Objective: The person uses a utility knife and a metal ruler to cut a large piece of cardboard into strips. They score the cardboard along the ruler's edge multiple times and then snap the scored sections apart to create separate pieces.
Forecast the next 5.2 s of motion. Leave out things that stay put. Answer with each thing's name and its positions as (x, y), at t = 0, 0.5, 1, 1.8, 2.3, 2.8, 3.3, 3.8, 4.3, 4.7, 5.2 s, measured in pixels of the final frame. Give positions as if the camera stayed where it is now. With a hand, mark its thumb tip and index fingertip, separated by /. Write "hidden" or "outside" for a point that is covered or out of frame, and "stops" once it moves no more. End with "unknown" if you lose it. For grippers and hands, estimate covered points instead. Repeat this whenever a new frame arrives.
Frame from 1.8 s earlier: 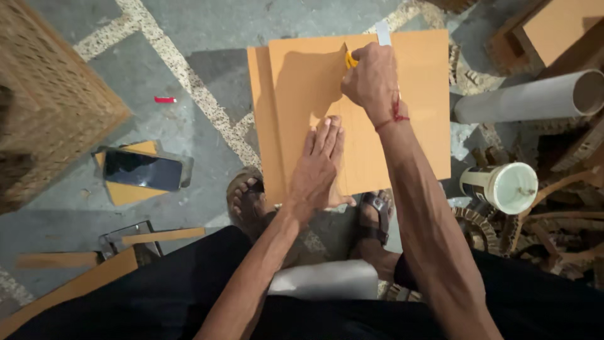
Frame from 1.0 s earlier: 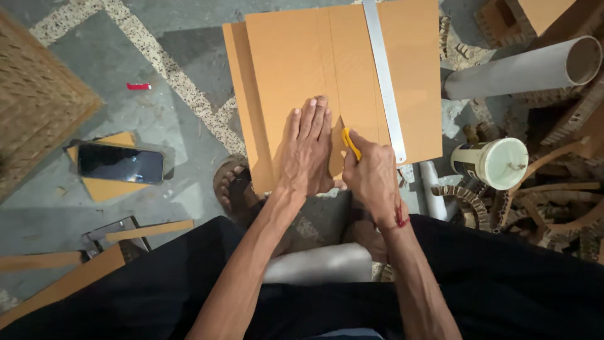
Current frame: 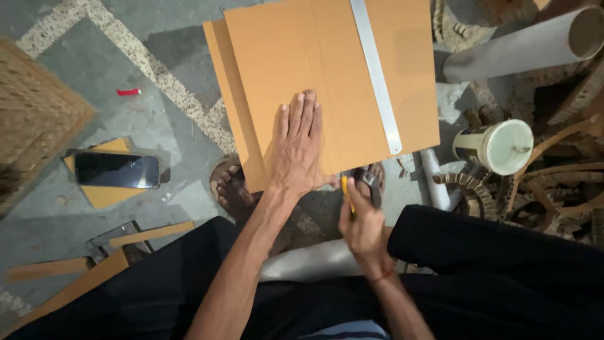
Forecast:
yellow utility knife: (348, 196) (351, 202) (334, 83) (315, 37) (337, 179) (373, 197) (407, 104) (389, 48) (367, 24) (366, 16) (371, 85)
metal ruler: (376, 72) (376, 72) (376, 72) (376, 72) (376, 72) (376, 72) (391, 57) outside stops
left hand: (335, 180)/(314, 103) (326, 158)/(316, 102) (314, 130)/(306, 92) (310, 126)/(305, 91) (306, 122)/(302, 88) (304, 125)/(301, 89) (343, 186)/(342, 120) (349, 186)/(343, 122) (350, 184)/(344, 121) stops
right hand: (348, 196)/(349, 178) (349, 203)/(352, 186) (329, 88)/(339, 65) (308, 38)/(311, 28) (335, 182)/(333, 162) (368, 204)/(377, 189) (393, 102)/(406, 106) (384, 58)/(392, 34) (366, 34)/(366, 11) (368, 24)/(364, 5) (371, 93)/(370, 73)

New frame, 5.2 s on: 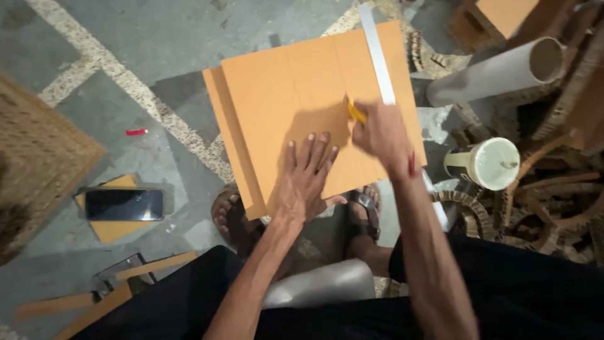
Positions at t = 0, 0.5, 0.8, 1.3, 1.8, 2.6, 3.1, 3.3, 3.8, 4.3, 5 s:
yellow utility knife: (358, 113) (382, 225) (389, 112) (362, 58) (362, 55) (381, 148) (390, 215) (427, 174) (425, 139) (439, 160) (394, 152)
metal ruler: (382, 76) (382, 76) (382, 76) (382, 76) (382, 76) (382, 76) (382, 76) (382, 76) (412, 84) (458, 85) (398, 130)
scored honeycomb cardboard sheet: (321, 115) (321, 115) (321, 115) (321, 115) (321, 115) (321, 115) (321, 115) (321, 115) (321, 118) (332, 125) (184, 87)
left hand: (344, 202)/(333, 147) (343, 202)/(335, 149) (344, 205)/(335, 148) (346, 204)/(335, 147) (347, 204)/(336, 147) (353, 204)/(340, 148) (352, 200)/(343, 145) (356, 202)/(343, 143) (343, 68)/(313, 25) (365, 54)/(328, 23) (12, 60)/(41, 108)
right hand: (359, 120)/(356, 102) (390, 230)/(380, 210) (389, 121)/(395, 99) (361, 68)/(361, 45) (362, 64)/(362, 41) (385, 156)/(382, 145) (392, 223)/(391, 204) (416, 179)/(435, 168) (406, 134)/(423, 136) (430, 142)/(431, 144) (373, 152)/(389, 146)

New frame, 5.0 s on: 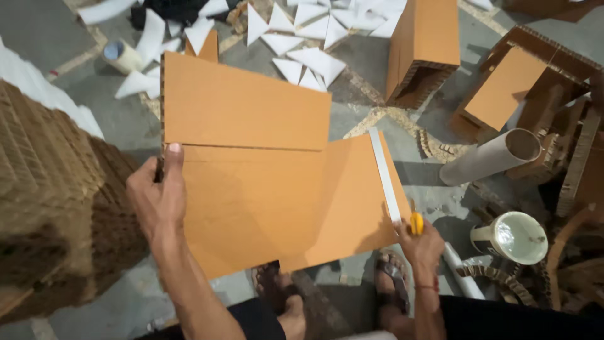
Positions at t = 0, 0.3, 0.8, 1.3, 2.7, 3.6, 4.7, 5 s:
yellow utility knife: (416, 225) (389, 202) hidden hidden hidden hidden (404, 208) (404, 208)
metal ruler: (387, 182) (389, 167) stops
scored honeycomb cardboard sheet: (247, 165) (275, 165) (370, 149) (352, 215) (338, 203) (365, 206) (310, 237) (305, 239)
honeycomb cardboard strip: hidden hidden hidden hidden hidden (363, 220) (347, 247) (346, 260)
left hand: (173, 145)/(174, 171) (189, 152)/(203, 165) (260, 184)/(274, 170) (311, 195)/(283, 161) (226, 193)/(242, 207) (283, 208)/(279, 219) (338, 296)/(331, 257) (350, 286)/(334, 262)
right hand: (397, 225)/(411, 220) (384, 206)/(400, 190) (432, 218)/(425, 205) (456, 217)/(444, 216) (421, 219)/(409, 211) (470, 226)/(454, 227) (363, 247)/(354, 217) (339, 274)/(338, 233)

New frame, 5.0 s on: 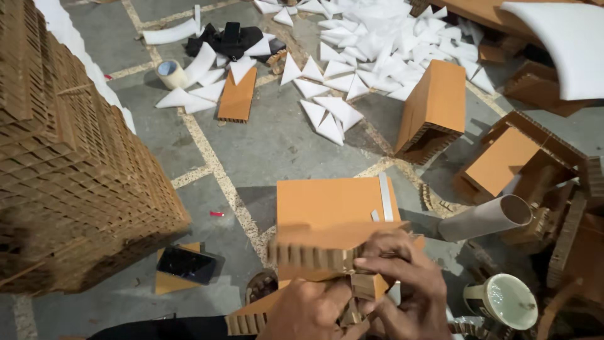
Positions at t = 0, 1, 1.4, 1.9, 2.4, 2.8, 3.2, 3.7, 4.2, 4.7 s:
scored honeycomb cardboard sheet: (321, 269) (320, 275) (325, 263) (330, 259) (339, 273) (334, 264) (332, 258) (336, 254) (325, 267) (354, 236)
honeycomb cardboard strip: (366, 285) (362, 270) (372, 226) (397, 202) (390, 192) (375, 183) hidden hidden hidden hidden
left hand: (364, 315)/(350, 290) (364, 316)/(358, 285) (348, 302)/(342, 270) (339, 296)/(335, 265) (335, 318)/(331, 293) (331, 324)/(348, 299) (330, 301)/(332, 268) (330, 292)/(320, 265) (273, 253)/(266, 240) (294, 242)/(294, 239)
right hand: (359, 296)/(361, 260) (369, 279)/(372, 256) (375, 269)/(385, 239) (376, 255)/(391, 225) (382, 220)/(388, 221) (385, 243)/(385, 233) (516, 278)/(538, 278) (539, 296)/(540, 292) (416, 261)/(404, 262) (442, 260)/(427, 257)

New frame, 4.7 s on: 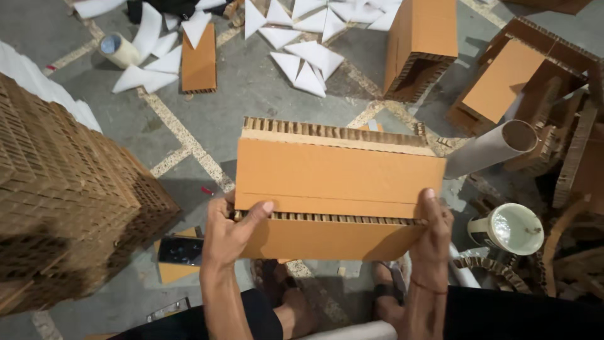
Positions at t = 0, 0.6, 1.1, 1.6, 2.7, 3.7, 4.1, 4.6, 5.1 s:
scored honeycomb cardboard sheet: (335, 189) (336, 208) (327, 211) (313, 220) (292, 237) (289, 223) (301, 220) stops
honeycomb cardboard strip: hidden hidden hidden (327, 250) (335, 245) (338, 187) (335, 188) (334, 177) (343, 160)
left hand: (269, 206)/(270, 203) (290, 250)/(286, 237) (281, 256)/(275, 236) (338, 269)/(318, 245) (338, 287)/(331, 264) (341, 252)/(318, 254) (342, 245)/(328, 232) (334, 241)/(321, 229) (324, 246)/(308, 232)
right hand: (431, 198)/(415, 197) (433, 194)/(417, 196) (417, 204)/(403, 203) (351, 245)/(354, 215) (334, 252)/(330, 229) (330, 199)/(332, 199) (343, 210)/(343, 202) (347, 211)/(348, 202) (349, 212)/(349, 205)

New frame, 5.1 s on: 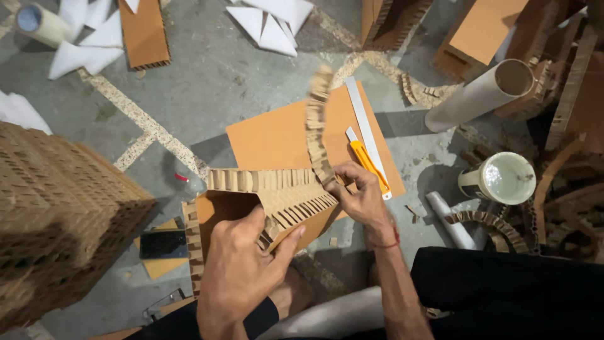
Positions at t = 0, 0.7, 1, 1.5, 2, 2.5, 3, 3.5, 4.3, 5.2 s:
scored honeycomb cardboard sheet: (269, 208) (272, 209) (274, 218) (300, 157) (287, 216) (285, 216) (295, 194) (286, 193) (283, 175) (293, 133)
honeycomb cardboard strip: (316, 127) (321, 113) (427, 108) (473, 124) (401, 128) (346, 154) (379, 122) (374, 105) (354, 127) (376, 87)
left hand: (294, 229)/(278, 216) (294, 238)/(282, 222) (258, 255)/(247, 230) (174, 243)/(183, 207) (237, 160)/(230, 143) (236, 162)/(225, 144) (241, 159)/(238, 152) (247, 150)/(223, 138) (222, 157)/(219, 155) (323, 212)/(297, 135)
right hand: (327, 183)/(327, 175) (348, 167)/(348, 161) (385, 163)/(383, 160) (438, 175)/(436, 161) (387, 164)/(384, 160) (335, 200)/(358, 204) (355, 188)/(368, 194) (367, 165)/(373, 158) (350, 192)/(366, 187) (303, 61)/(296, 67)

